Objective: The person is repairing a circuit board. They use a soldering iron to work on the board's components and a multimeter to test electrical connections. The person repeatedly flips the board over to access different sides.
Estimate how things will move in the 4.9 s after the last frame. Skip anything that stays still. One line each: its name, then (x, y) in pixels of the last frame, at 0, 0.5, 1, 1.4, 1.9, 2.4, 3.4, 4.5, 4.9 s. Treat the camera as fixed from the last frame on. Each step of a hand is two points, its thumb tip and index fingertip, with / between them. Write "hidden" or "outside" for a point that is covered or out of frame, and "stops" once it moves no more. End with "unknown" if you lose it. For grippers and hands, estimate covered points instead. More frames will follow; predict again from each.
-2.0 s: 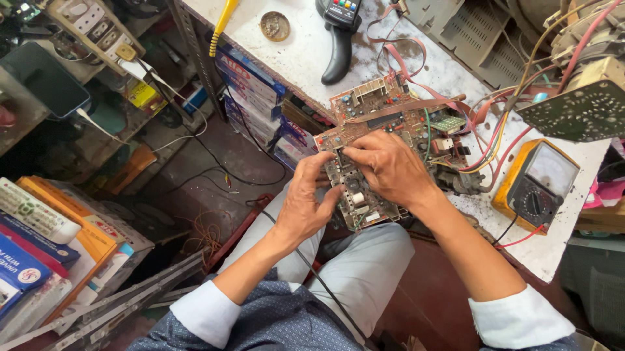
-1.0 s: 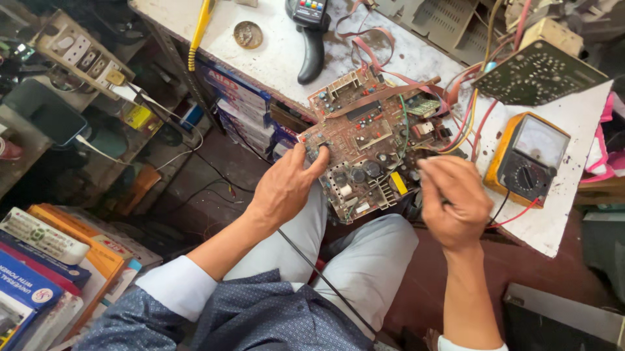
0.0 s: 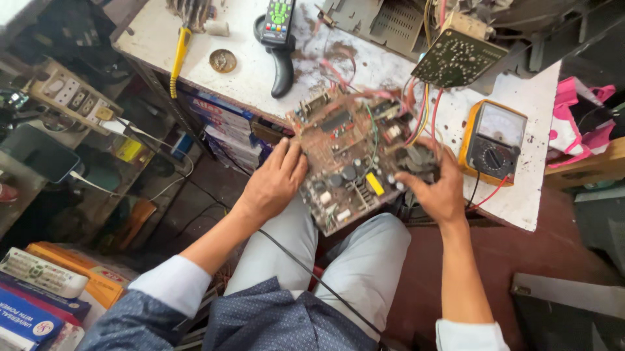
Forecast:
large TV circuit board: (356, 156) (364, 225) (358, 130) (378, 128) (377, 128) (375, 128) (375, 133) (376, 132) (358, 136)
left hand: (297, 173)/(301, 154) (328, 263)/(330, 229) (364, 203)/(368, 192) (376, 194)/(382, 182) (367, 195)/(372, 190) (367, 196)/(370, 189) (369, 201)/(375, 189) (369, 200)/(374, 190) (362, 200)/(363, 189)
right hand: (395, 175)/(421, 140) (378, 194)/(415, 163) (358, 128)/(377, 107) (435, 203)/(437, 198) (386, 208)/(384, 194) (377, 204)/(374, 189) (391, 204)/(393, 195) (381, 205)/(379, 193) (466, 172)/(538, 165)

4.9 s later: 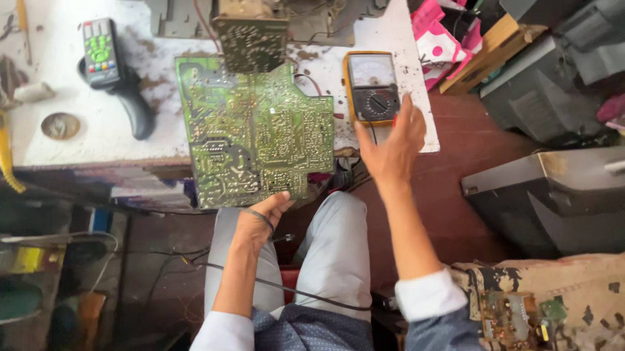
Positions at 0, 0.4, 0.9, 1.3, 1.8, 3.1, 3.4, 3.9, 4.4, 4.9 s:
large TV circuit board: (252, 135) (242, 122) (240, 119) (244, 115) (254, 104) (259, 100) (244, 128) (222, 124) stops
yellow analog multimeter: (372, 88) (397, 72) (397, 64) (391, 68) stops
yellow soldering iron: (5, 146) (5, 146) (5, 146) (5, 146) outside (109, 148) (447, 196) (447, 189) (439, 178) (440, 174)
short black board cable: (264, 219) (248, 210) (244, 211) (228, 189) (207, 162) hidden (244, 210) (230, 213) stops
left hand: (285, 192)/(283, 180) (269, 185)/(267, 167) (265, 183)/(264, 171) (243, 183)/(267, 173) (272, 166)/(289, 166) (259, 166)/(258, 145) (260, 186)/(267, 184) (253, 188)/(252, 171) stops
right hand: (358, 125)/(408, 94) (401, 90)/(436, 66) (420, 89)/(445, 70) (308, 184)/(313, 186) (46, 175)/outside (141, 134)/(123, 133) (485, 203)/(458, 187) (452, 188)/(447, 182) (445, 175)/(439, 173) (448, 170)/(439, 171)

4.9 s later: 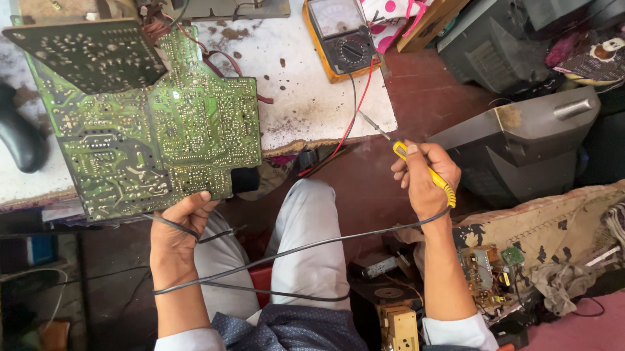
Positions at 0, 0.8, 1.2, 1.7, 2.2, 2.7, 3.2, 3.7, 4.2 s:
large TV circuit board: (151, 129) (150, 125) (152, 125) (184, 116) (180, 109) stops
yellow soldering iron: (404, 152) (403, 154) (402, 156) (357, 195) (303, 195) (296, 197) (297, 196) (303, 195) (309, 189)
short black board cable: (181, 227) (181, 227) (182, 227) (195, 209) (193, 203) stops
left hand: (203, 195)/(197, 175) (204, 194)/(197, 173) (205, 194)/(200, 178) (216, 184)/(216, 175) stops
right hand: (412, 146)/(403, 146) (413, 147)/(402, 150) (412, 151)/(402, 153) (377, 186)/(365, 191) (320, 183)/(307, 187) (313, 185)/(300, 189) (313, 183)/(300, 187) (318, 183)/(306, 187) (322, 176)/(309, 182)

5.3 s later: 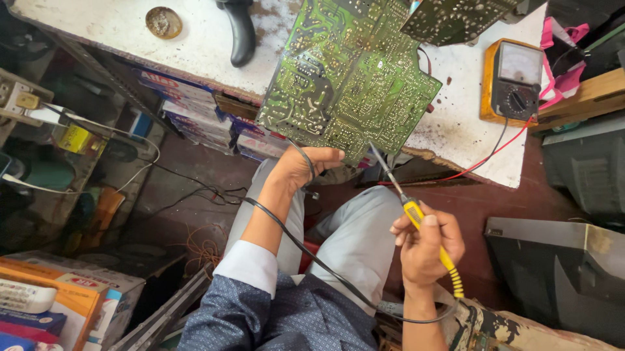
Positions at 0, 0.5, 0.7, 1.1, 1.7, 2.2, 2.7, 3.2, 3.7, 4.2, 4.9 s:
large TV circuit board: (346, 78) (356, 77) (358, 68) (352, 67) (356, 77) (346, 80) (342, 79) (345, 81) (343, 78) (343, 95) (369, 155)
yellow soldering iron: (416, 215) outside outside outside (102, 9) stops
black-handled magnifying glass: (242, 30) (242, 30) (242, 30) (242, 30) (242, 30) (242, 30) (242, 30) (220, 4) (199, 10) stops
short black board cable: (308, 160) (309, 156) (304, 150) (305, 153) (306, 157) (300, 164) (296, 161) (291, 157) (287, 154) hidden hidden
left hand: (336, 153)/(337, 145) (350, 147)/(356, 131) (348, 147)/(355, 124) (320, 120)/(333, 106) (316, 130)/(335, 135) (334, 154)/(342, 142) (245, 127)/(244, 119) (257, 24)/outside outside/(262, 12) outside (256, 94)/(297, 90)
right hand: (431, 217)/(419, 208) outside outside (126, 28)/outside (160, 117)/(148, 99) (378, 168)/(391, 155) (384, 141)/(403, 131) (386, 142)/(404, 131) (389, 142)/(410, 126) (393, 153)/(400, 130) (531, 228)/(490, 142)

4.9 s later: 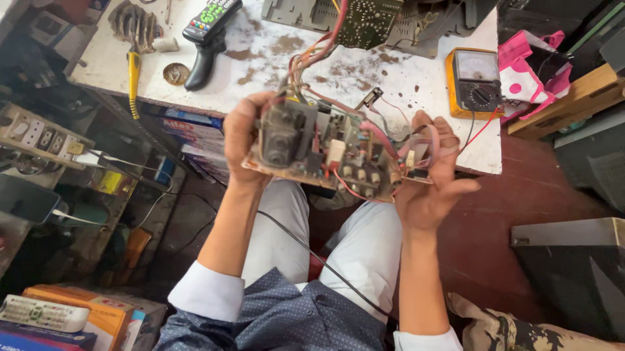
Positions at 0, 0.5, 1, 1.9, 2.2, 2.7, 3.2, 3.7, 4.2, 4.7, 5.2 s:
large TV circuit board: (337, 146) (357, 156) (355, 148) (360, 149) (371, 160) (335, 120) (338, 113) (337, 118) (338, 115) (327, 99) (326, 94)
short black board cable: hidden hidden hidden (277, 191) (282, 66) (265, 60) (260, 77) stops
pink ribbon cable with small board: (400, 137) (399, 153) (386, 128) (386, 128) (386, 128) (386, 128) (392, 118) (412, 119) (435, 226) (423, 193) (382, 150)
left hand: (241, 109)/(275, 104) (290, 137)/(286, 123) (312, 134)/(319, 136) (292, 133)/(290, 143) (239, 56)/(235, 68) (264, 119)/(272, 90) (303, 147)/(291, 97) (308, 164)/(287, 103) (310, 164)/(285, 104) (309, 148)/(277, 92) (296, 143)/(261, 98)
right hand: (480, 186)/(440, 124) (462, 145)/(435, 127) (478, 132)/(482, 133) (373, 196)/(383, 132) (386, 207)/(402, 145) (308, 167)/(325, 132) (391, 92)/(409, 87) (436, 83)/(429, 93) (445, 234)/(438, 232) (441, 207)/(432, 200) (402, 205)/(386, 210)

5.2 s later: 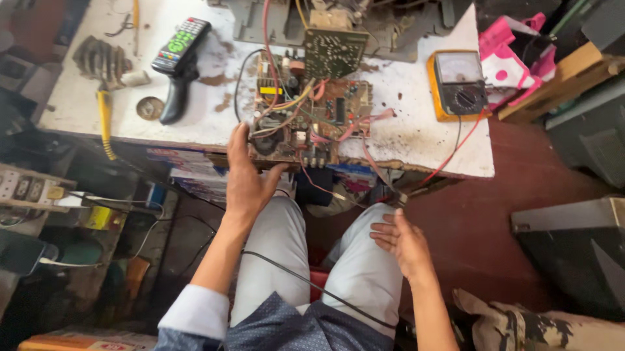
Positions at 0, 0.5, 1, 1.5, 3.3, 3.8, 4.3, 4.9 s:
long black power cord: (314, 285) (314, 285) (318, 287) (320, 277) (101, 211) (98, 200) hidden hidden
left hand: (283, 165)/(241, 125) (381, 315)/(390, 279) (300, 285)/(309, 277) (230, 251)/(237, 244) (21, 176)/(38, 170) (21, 175)/(35, 166) outside/(25, 165) (46, 172)/(25, 174)
right hand: (399, 212)/(384, 218) (369, 229)/(335, 225) (371, 256)/(366, 249) (392, 312)/(396, 310) unknown

